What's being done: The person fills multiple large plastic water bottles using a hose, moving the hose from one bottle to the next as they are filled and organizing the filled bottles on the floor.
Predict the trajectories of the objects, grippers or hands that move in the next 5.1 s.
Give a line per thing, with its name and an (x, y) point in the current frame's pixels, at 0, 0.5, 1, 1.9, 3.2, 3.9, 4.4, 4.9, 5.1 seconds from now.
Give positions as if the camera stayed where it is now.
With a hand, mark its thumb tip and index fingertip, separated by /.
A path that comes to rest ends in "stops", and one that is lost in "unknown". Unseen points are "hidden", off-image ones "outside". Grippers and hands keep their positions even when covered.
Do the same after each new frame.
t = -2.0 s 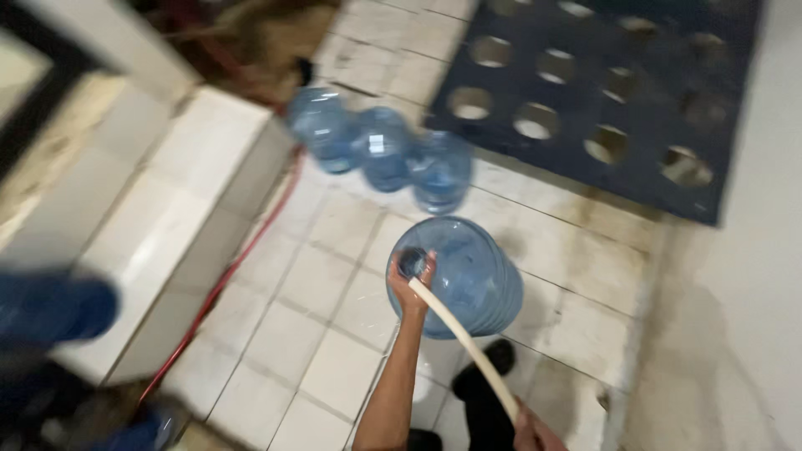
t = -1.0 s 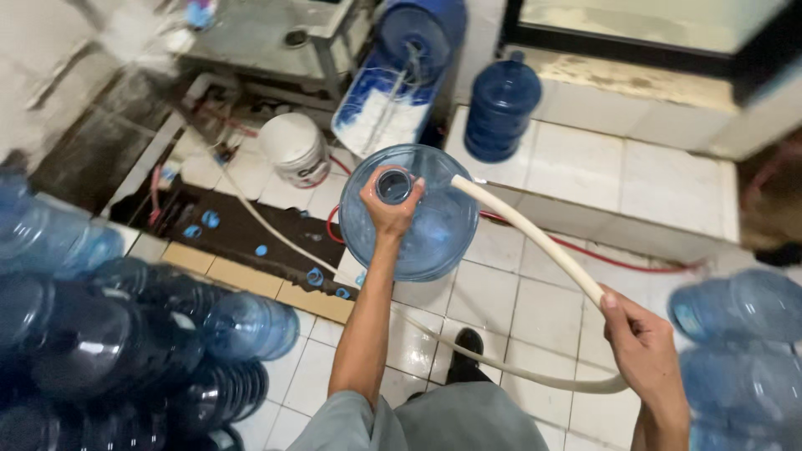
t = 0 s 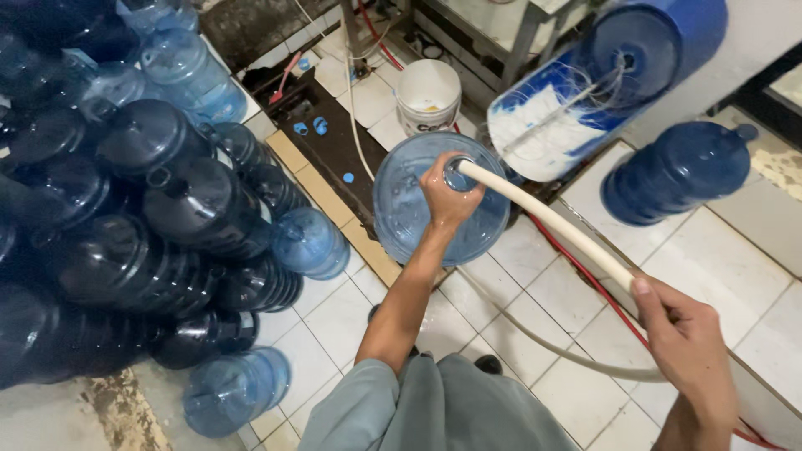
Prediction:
cream-colored hose: (554, 222) (470, 165) (496, 139) (544, 67) (527, 103) (431, 79) (505, 72) (615, 117) (627, 110)
light blue plastic water jug: (441, 200) (396, 162) (395, 150) (391, 110) (385, 149) (408, 146) (400, 116) (396, 101) (393, 88)
left hand: (485, 172)/(466, 156) (443, 158)/(432, 136) (375, 100)/(362, 93) (261, 113)/(254, 105) (425, 119)/(411, 91) (497, 181)/(497, 156) (421, 88)/(407, 72) (260, 91)/(255, 85) (234, 101)/(231, 96)
right hand: (639, 283)/(627, 292) (539, 203)/(538, 210) (561, 178)/(554, 182) (606, 99)/(601, 122) (616, 118)/(604, 130) (498, 78)/(500, 83) (580, 90)/(580, 103) (691, 153)/(664, 178) (708, 144)/(682, 172)

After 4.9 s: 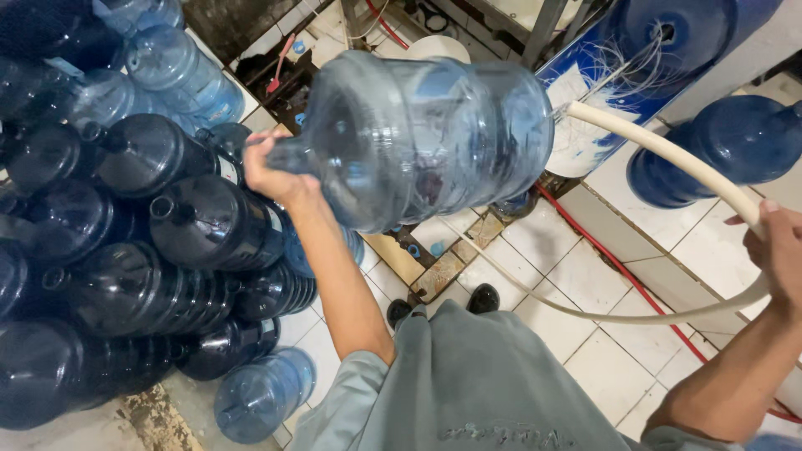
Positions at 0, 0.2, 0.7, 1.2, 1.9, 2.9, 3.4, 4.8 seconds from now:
cream-colored hose: (674, 152) (684, 136) (656, 70) (614, 160) (440, 152) (362, 213) (400, 217) outside
light blue plastic water jug: (420, 140) (416, 126) (429, 138) (386, 126) (353, 210) (285, 304) (256, 296) hidden
left hand: (264, 144)/(257, 136) (235, 161)/(231, 153) (238, 169)/(233, 161) (232, 149)/(232, 150) (355, 164)/(330, 163) (288, 283)/(273, 293) (272, 295)/(253, 300) outside/(646, 445)
right hand: (769, 205)/(731, 226) (784, 185)/(746, 211) (757, 99)/(724, 134) (717, 180)/(697, 202) (537, 153)/(532, 164) (404, 204)/(416, 214) (437, 218)/(443, 231) outside

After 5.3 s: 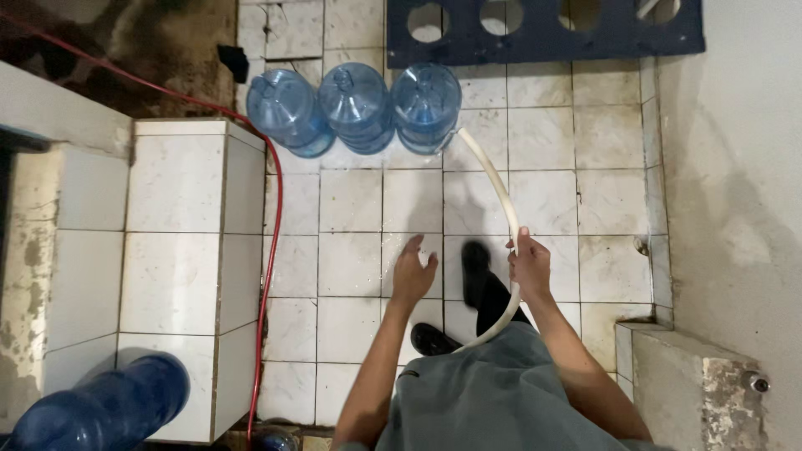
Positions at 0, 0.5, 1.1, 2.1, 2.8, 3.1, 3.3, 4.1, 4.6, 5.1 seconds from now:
cream-colored hose: (497, 183) (528, 110) (531, 129) (522, 332) outside outside outside outside outside outside
light blue plastic water jug: (425, 108) (425, 108) (458, 109) (387, 331) outside outside outside outside outside outside
left hand: (434, 253)/(419, 234) (489, 111)/(471, 81) (496, 88)/(479, 71) outside outside outside outside outside outside outside
right hand: (525, 228)/(509, 250) (552, 151)/(537, 169) (562, 160)/(550, 176) (615, 279)/(620, 290) outside outside outside outside outside outside

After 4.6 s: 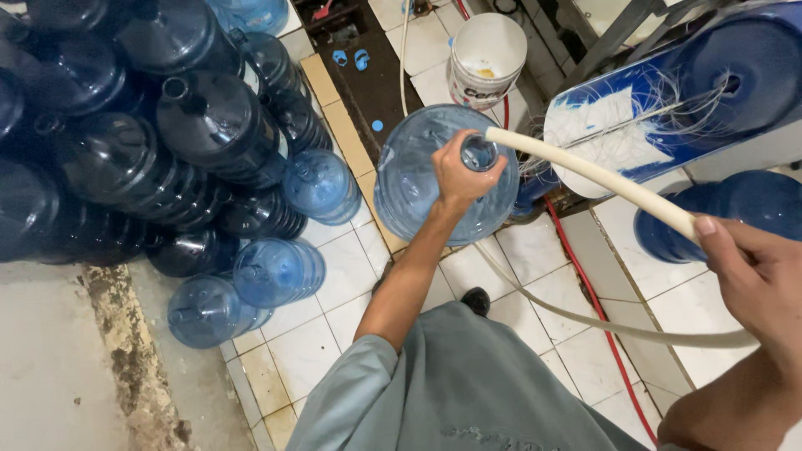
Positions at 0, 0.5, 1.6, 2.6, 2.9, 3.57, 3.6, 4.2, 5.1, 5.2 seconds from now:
cream-colored hose: (599, 174) (518, 165) (654, 160) (684, 167) (622, 173) (579, 200) (578, 198) (586, 209) (691, 164) (704, 148)
light blue plastic water jug: (446, 175) (441, 189) (470, 161) (438, 141) (437, 174) (441, 186) (441, 186) (429, 192) (463, 151) (467, 148)
left hand: (501, 152)/(480, 134) (510, 187)/(491, 161) (307, 157)/(304, 155) (263, 142)/(265, 144) (424, 113)/(405, 105) (497, 167)/(478, 143) (497, 166)/(478, 143) (475, 157)/(454, 142) (293, 145)/(287, 137) (289, 145)/(283, 137)
right hand: (701, 219)/(690, 219) (614, 191)/(614, 195) (752, 227)/(732, 252) (778, 220)/(746, 238) (744, 222)/(725, 258) (683, 232)/(684, 243) (682, 234)/(683, 244) (684, 251)/(686, 275) (772, 214)/(734, 232) (779, 199)/(740, 216)

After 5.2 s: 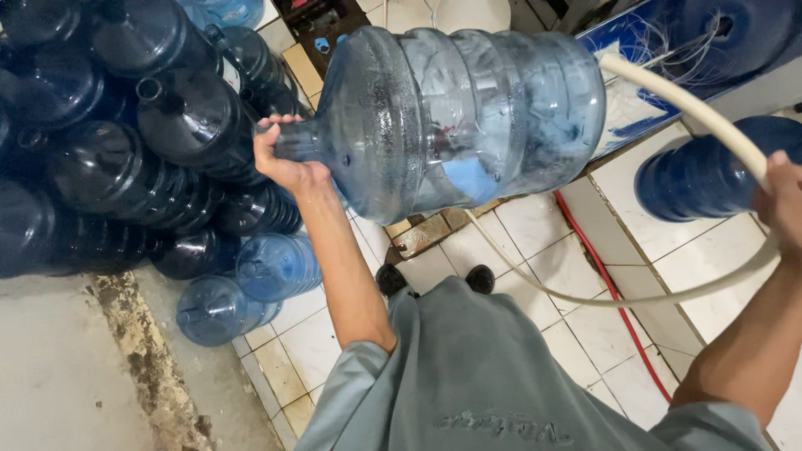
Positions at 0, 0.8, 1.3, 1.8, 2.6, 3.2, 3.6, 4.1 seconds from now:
cream-colored hose: (697, 108) (619, 158) (537, 179) (482, 162) (463, 184) (434, 233) (446, 276) outside
light blue plastic water jug: (454, 121) (413, 95) (411, 159) (385, 188) (327, 221) (336, 208) (316, 259) (316, 259)
left hand: (271, 130)/(265, 122) (270, 76)/(266, 79) (460, 106)/(440, 90) (389, 163)/(359, 156) (338, 221)/(319, 218) (344, 220)/(312, 219) (413, 232)/(416, 229) (501, 353)/(503, 356)
right hand: (774, 155)/(735, 176) (703, 195)/(699, 234) (652, 197)/(646, 208) (555, 173)/(568, 194) (503, 194)/(505, 207) (468, 246)/(472, 264) (479, 318)/(477, 329) outside

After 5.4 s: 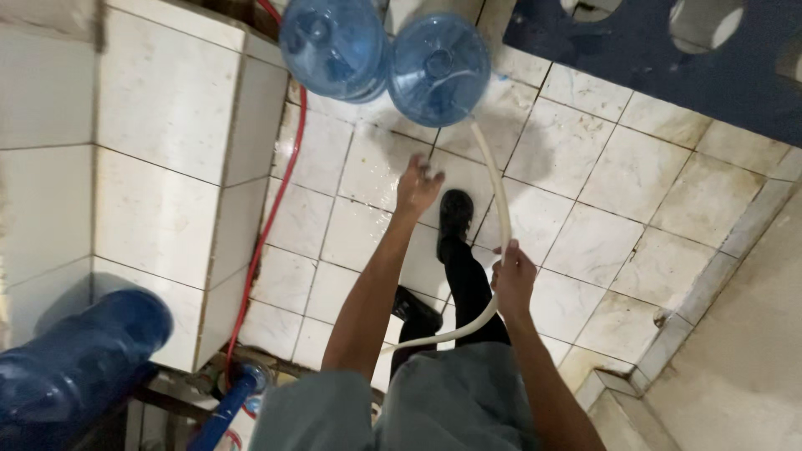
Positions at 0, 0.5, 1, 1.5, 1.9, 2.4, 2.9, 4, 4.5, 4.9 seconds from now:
cream-colored hose: (497, 185) (500, 205) (489, 285) outside outside outside outside outside outside outside
light blue plastic water jug: (439, 69) (451, 89) (423, 192) (336, 345) outside outside outside outside outside outside
left hand: (445, 175)/(424, 154) (474, 87)/(449, 65) (413, 225)/(384, 226) outside outside outside outside outside outside outside
right hand: (514, 239)/(494, 253) (522, 268)/(501, 279) (542, 341)/(527, 354) outside outside outside outside outside outside outside

